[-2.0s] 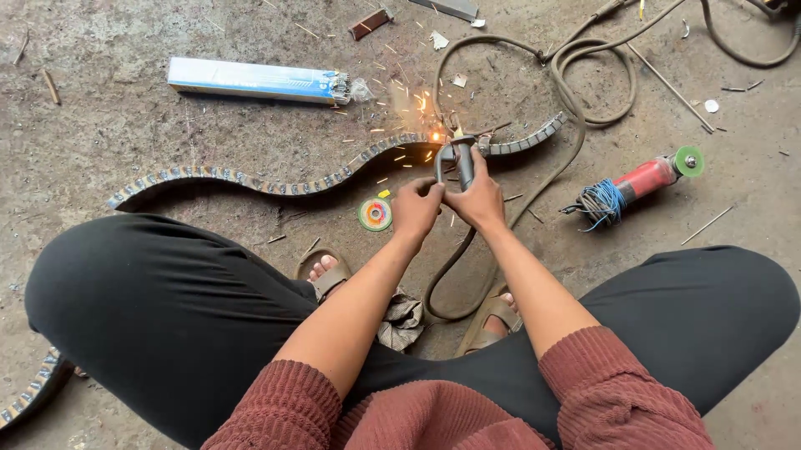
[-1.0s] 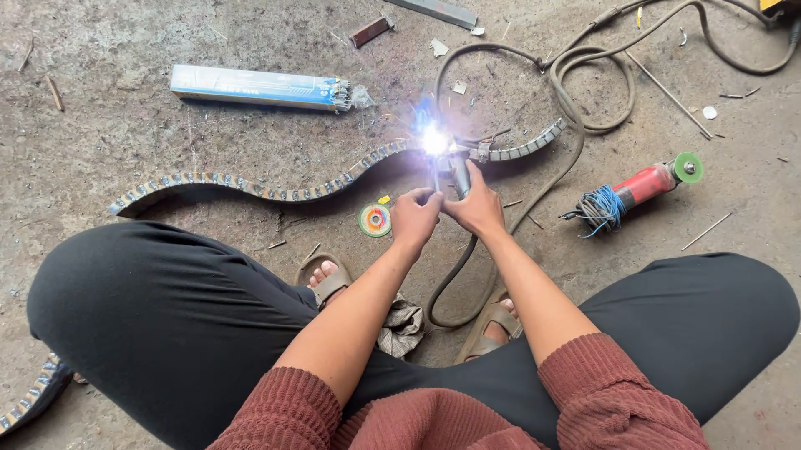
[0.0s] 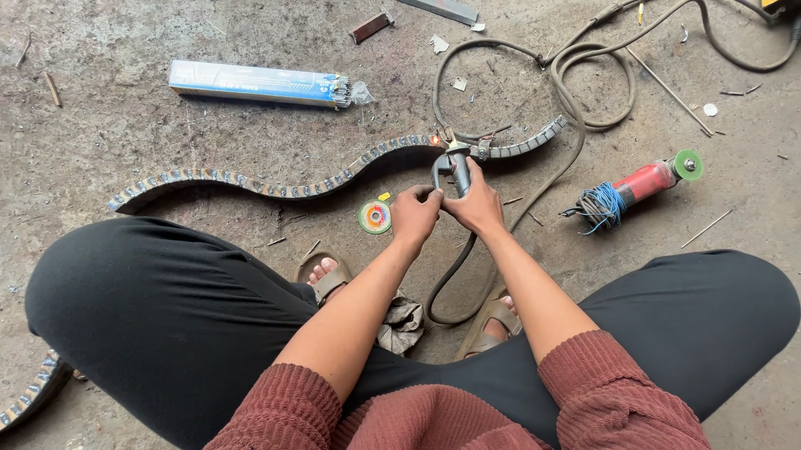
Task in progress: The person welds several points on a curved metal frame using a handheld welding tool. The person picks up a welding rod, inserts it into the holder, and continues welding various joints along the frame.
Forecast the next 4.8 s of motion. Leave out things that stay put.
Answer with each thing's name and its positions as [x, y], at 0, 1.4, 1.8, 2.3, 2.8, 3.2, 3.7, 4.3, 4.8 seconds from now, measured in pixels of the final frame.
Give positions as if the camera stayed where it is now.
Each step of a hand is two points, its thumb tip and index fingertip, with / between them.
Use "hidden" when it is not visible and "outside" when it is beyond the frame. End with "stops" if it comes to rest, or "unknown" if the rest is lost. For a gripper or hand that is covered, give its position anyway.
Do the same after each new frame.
black electrode holder: [458, 169] [460, 168] [462, 168] [459, 170] [463, 166] [460, 169] [465, 168] [477, 171] [476, 168]
left hand: [438, 191]/[435, 191] [439, 190]/[434, 188] [440, 191]/[435, 189] [441, 192]/[435, 191] [439, 191]/[434, 189] [441, 191]/[435, 192] [447, 197]/[436, 187] [468, 208]/[450, 186] [465, 203]/[447, 183]
right hand: [438, 197]/[472, 156] [437, 196]/[473, 155] [438, 195]/[475, 155] [440, 198]/[474, 158] [442, 195]/[478, 156] [441, 197]/[473, 159] [439, 198]/[473, 157] [451, 199]/[491, 162] [448, 194]/[488, 157]

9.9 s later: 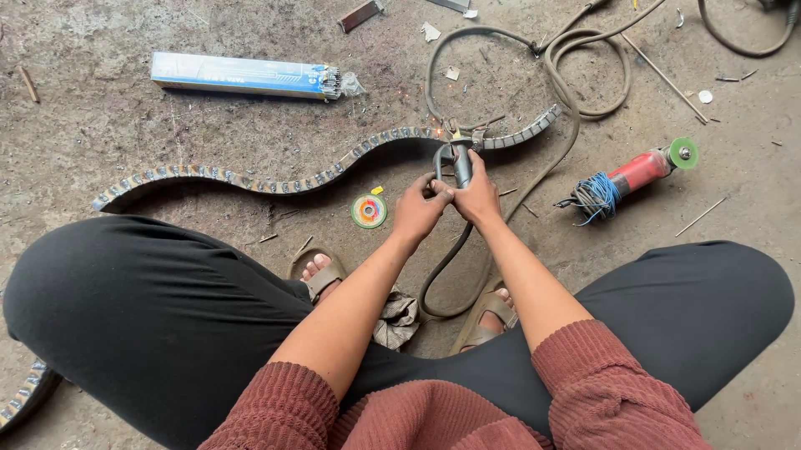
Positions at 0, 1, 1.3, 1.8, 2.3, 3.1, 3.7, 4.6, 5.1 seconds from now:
black electrode holder: [461, 160] [462, 159] [461, 159] [460, 159] [460, 159] [462, 158] [459, 160] [559, 162] [581, 110]
crumpled grey rag: [397, 320] [397, 320] [397, 320] [397, 320] [397, 320] [397, 320] [397, 320] [404, 328] [409, 245]
left hand: [449, 193]/[433, 175] [451, 194]/[436, 174] [449, 193]/[433, 175] [453, 193]/[435, 174] [449, 193]/[434, 175] [451, 190]/[434, 170] [450, 189]/[433, 171] [408, 276]/[406, 275] [404, 218]/[405, 205]
right hand: [432, 187]/[474, 149] [433, 186]/[475, 147] [433, 186]/[475, 148] [434, 181]/[475, 145] [432, 184]/[475, 148] [432, 183]/[476, 147] [433, 184]/[474, 149] [553, 179]/[542, 156] [541, 130]/[583, 114]

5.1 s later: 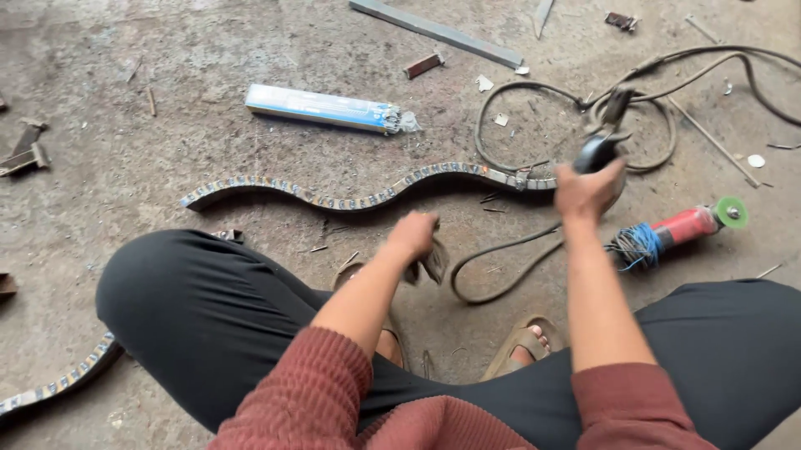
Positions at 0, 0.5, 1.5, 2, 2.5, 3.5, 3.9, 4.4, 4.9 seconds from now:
black electrode holder: [601, 145] [667, 135] [639, 142] [649, 158] [654, 151] [633, 159] [659, 150] [723, 133] [698, 160]
crumpled grey rag: [429, 257] [321, 83] [416, 62] [463, 51] [493, 58] [499, 40] [536, 40] hidden hidden
long thin welding rod: hidden hidden [402, 87] [456, 103] [537, 64] [522, 16] [567, 26] [690, 11] [646, 45]
left hand: [430, 238]/[432, 226] [366, 97]/[364, 100] [450, 95]/[442, 96] [459, 61]/[451, 57] [487, 75]/[489, 66] [495, 5]/outside [533, 24]/outside [450, 187]/[460, 188] [465, 175]/[472, 173]
right hand: [562, 162]/[603, 150] [651, 144]/[654, 134] [630, 155]/[624, 141] [641, 171]/[633, 158] [644, 160]/[640, 151] [628, 182]/[609, 151] [642, 162]/[651, 132] [723, 121]/[711, 128] [691, 159]/[679, 164]

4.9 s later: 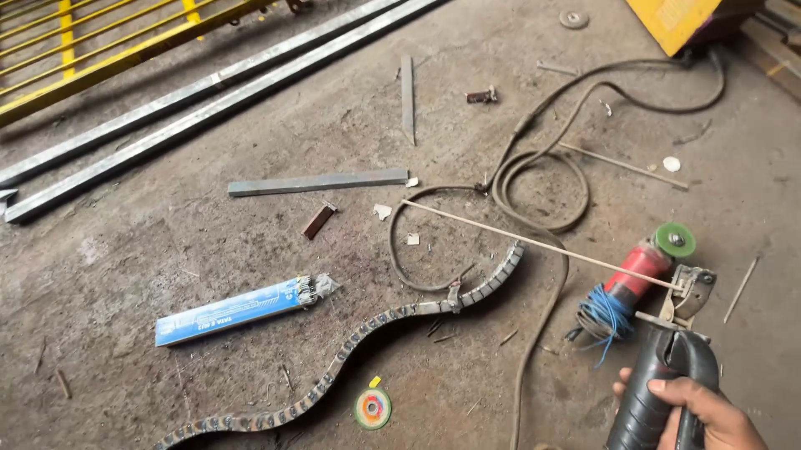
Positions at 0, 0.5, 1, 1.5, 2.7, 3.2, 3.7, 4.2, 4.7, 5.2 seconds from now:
black electrode holder: [667, 369] [626, 389] outside outside outside outside stops
long thin welding rod: [541, 245] [501, 273] [515, 346] outside [387, 425] [384, 420] [388, 418] [382, 406] [384, 419] [383, 418]
left hand: [435, 419]/[443, 407] [440, 429]/[446, 414] outside outside outside outside outside outside stops
right hand: [661, 387]/[648, 363] [616, 418]/[599, 397] outside outside outside/[459, 449] outside/[449, 446] outside/[456, 443] outside/[449, 440] outside/[455, 443] outside/[452, 446]

